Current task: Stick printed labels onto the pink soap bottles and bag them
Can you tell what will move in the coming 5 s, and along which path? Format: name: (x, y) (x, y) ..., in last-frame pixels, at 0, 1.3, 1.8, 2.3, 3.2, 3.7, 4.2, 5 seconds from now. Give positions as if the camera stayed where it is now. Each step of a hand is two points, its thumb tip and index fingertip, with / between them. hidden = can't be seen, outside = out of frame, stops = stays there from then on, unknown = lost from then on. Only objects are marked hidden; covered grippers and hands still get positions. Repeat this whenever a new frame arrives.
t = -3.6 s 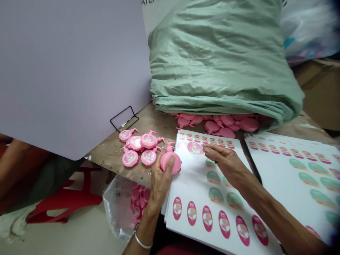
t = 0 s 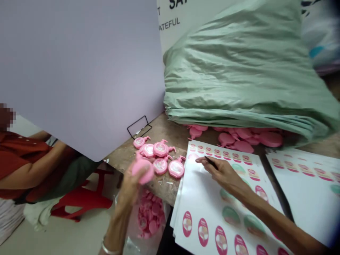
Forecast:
pink soap bottle: hidden (113, 196) (162, 180) (186, 168) (201, 169) stops
small black blade tool: (211, 163) (126, 206) (247, 176) (286, 190) (226, 167) (226, 167) (225, 167) (229, 173)
round pink label: hidden (208, 165) (208, 165) (208, 165) (208, 165) (208, 165) (210, 167) (201, 170)
right hand: (200, 161)/(195, 162) (127, 209)/(115, 207) (239, 175)/(242, 167) (265, 183)/(273, 182) (222, 165)/(222, 168) (222, 165)/(222, 169) (217, 164)/(223, 168) (212, 169)/(208, 165)

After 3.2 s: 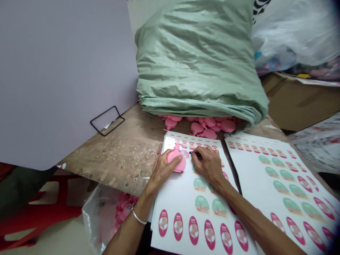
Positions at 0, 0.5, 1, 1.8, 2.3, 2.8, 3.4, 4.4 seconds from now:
small black blade tool: (197, 154) (197, 155) (196, 155) (201, 162) stops
round pink label: (185, 154) (185, 154) (184, 155) (177, 159) stops
left hand: (182, 156)/(180, 153) (182, 156)/(179, 152) (181, 156)/(178, 152) (165, 146)/(179, 149) (162, 147)/(178, 148) stops
right hand: (194, 153)/(194, 156) (195, 154)/(194, 157) (190, 153)/(195, 156) (186, 160)/(183, 156) stops

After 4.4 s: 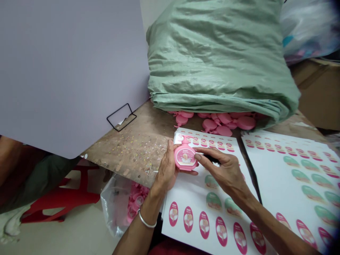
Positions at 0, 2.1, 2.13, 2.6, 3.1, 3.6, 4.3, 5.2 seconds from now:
pink soap bottle: (185, 157) (151, 142) stops
pink soap bottle: hidden (220, 145) (214, 149) (172, 175) (175, 152) (176, 153) (178, 158) (183, 160)
small black blade tool: (211, 158) (237, 155) (232, 160) (194, 160) (193, 146) (193, 147) (207, 147) (207, 154)
round pink label: (186, 157) (151, 141) stops
round pink label: hidden hidden hidden hidden hidden hidden (184, 149) (184, 159)
left hand: (171, 141)/(187, 144) (186, 160)/(179, 146) (192, 163)/(182, 144) (173, 167)/(173, 158) (178, 144)/(177, 144) (179, 146)/(178, 144) (169, 143)/(177, 143) (170, 143)/(184, 143)
right hand: (196, 155)/(193, 150) (220, 140)/(224, 148) (217, 144)/(220, 155) (196, 157)/(197, 167) (192, 145)/(192, 147) (187, 146)/(192, 148) (193, 146)/(189, 144) (190, 155)/(188, 151)

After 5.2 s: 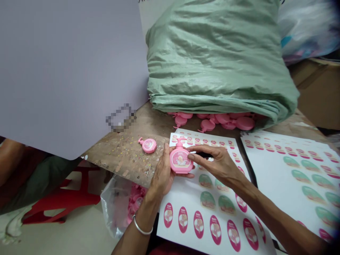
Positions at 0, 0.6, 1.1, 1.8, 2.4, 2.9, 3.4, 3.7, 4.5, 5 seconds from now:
pink soap bottle: (181, 160) (181, 164) (148, 159) (147, 155) stops
pink soap bottle: hidden hidden hidden (161, 172) (179, 170) (175, 168) (181, 177) (180, 176) (190, 180) (190, 179)
small black blade tool: (204, 154) (194, 144) (215, 157) (244, 174) outside (328, 170) (213, 190) (211, 190) (217, 181) (216, 180)
printed label sheet: (205, 186) (205, 186) (205, 186) (203, 187) (272, 195) (312, 194) (301, 187) stops
round pink label: (182, 159) (181, 164) (148, 157) (147, 154) stops
round pink label: hidden hidden hidden hidden (196, 189) (196, 189) (196, 189) (196, 189) (192, 180) (191, 178)
left hand: (168, 143)/(182, 144) (196, 168)/(186, 156) (152, 152)/(146, 150) (170, 166)/(164, 160) (189, 166)/(179, 157) (186, 162)/(181, 157) (187, 170)/(185, 166) (186, 171)/(185, 166) (180, 161)/(192, 159) (178, 160)/(191, 158)
right hand: (188, 155)/(186, 151) (182, 157)/(190, 136) (204, 129)/(202, 129) (235, 174)/(246, 171) (328, 186)/outside (318, 169)/(322, 176) (210, 186)/(210, 189) (204, 186)/(208, 189) (204, 178)/(200, 173) (203, 176)/(199, 171)

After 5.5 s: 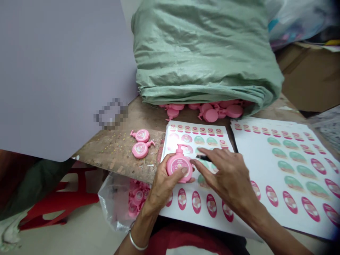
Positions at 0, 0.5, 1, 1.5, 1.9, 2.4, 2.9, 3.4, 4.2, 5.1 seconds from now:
pink soap bottle: (179, 168) (148, 159) (146, 143) stops
pink soap bottle: (211, 115) (211, 115) (210, 112) (180, 128) (183, 128) (185, 124) (165, 159) (165, 159) (164, 158) (170, 159)
small black blade tool: (204, 157) (211, 132) (216, 115) (210, 123) (216, 132) (207, 144) (185, 174) (186, 176) (194, 158) (189, 155)
round pink label: (180, 167) (148, 159) (146, 143) stops
round pink label: hidden (171, 176) (171, 176) (171, 176) (171, 176) (171, 176) (171, 176) (171, 175) (176, 160) (172, 159)
left hand: (187, 167)/(184, 156) (152, 151)/(149, 154) (166, 140)/(166, 139) (173, 142)/(171, 144) (177, 134)/(189, 127) (186, 129)/(186, 124) (174, 155)/(172, 150) (172, 153)/(172, 149) (158, 142)/(170, 145) (160, 141)/(178, 147)
right hand: (193, 160)/(196, 149) (218, 120)/(221, 108) (215, 118)/(211, 103) (206, 124)/(201, 122) (205, 132)/(205, 134) (204, 150)/(201, 146) (181, 171)/(182, 172) (179, 174)/(182, 176) (185, 159)/(182, 154) (182, 156)/(179, 150)

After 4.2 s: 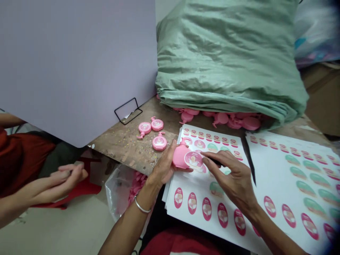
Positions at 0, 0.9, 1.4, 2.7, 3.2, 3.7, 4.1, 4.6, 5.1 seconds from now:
pink soap bottle: (182, 157) (189, 158) (189, 158) (164, 150) (166, 143) stops
pink soap bottle: hidden hidden hidden (224, 117) (207, 147) (186, 158) (188, 154) (187, 153) (196, 155)
small black blade tool: (214, 161) (209, 157) (209, 158) hidden (231, 135) (218, 152) (217, 167) (217, 168) (222, 157)
round pink label: (193, 160) (189, 158) (189, 158) (164, 150) (166, 142) stops
round pink label: (199, 166) (199, 166) (199, 166) (199, 166) (199, 166) (199, 166) (199, 166) (199, 166) (197, 155)
left hand: (177, 140)/(187, 146) (179, 140)/(195, 148) (180, 140)/(196, 147) (168, 142)/(166, 145) (193, 147)/(191, 136) (199, 158)/(194, 153) (194, 148)/(190, 147) (192, 147)/(188, 144) (188, 142)/(195, 145)
right hand: (204, 160)/(201, 155) (201, 157)/(199, 151) (202, 157)/(199, 153) (219, 126)/(224, 126) (222, 137)/(223, 145) (214, 151)/(214, 154) (212, 164)/(213, 166) (209, 167)/(216, 170) (210, 154)/(207, 151)

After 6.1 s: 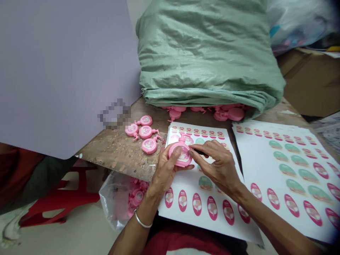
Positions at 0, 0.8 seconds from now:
pink soap bottle: (180, 154) (152, 147)
round pink label: (181, 154) (152, 147)
left hand: (181, 146)/(184, 144) (155, 142)/(151, 140)
right hand: (192, 152)/(189, 148) (233, 117)/(236, 111)

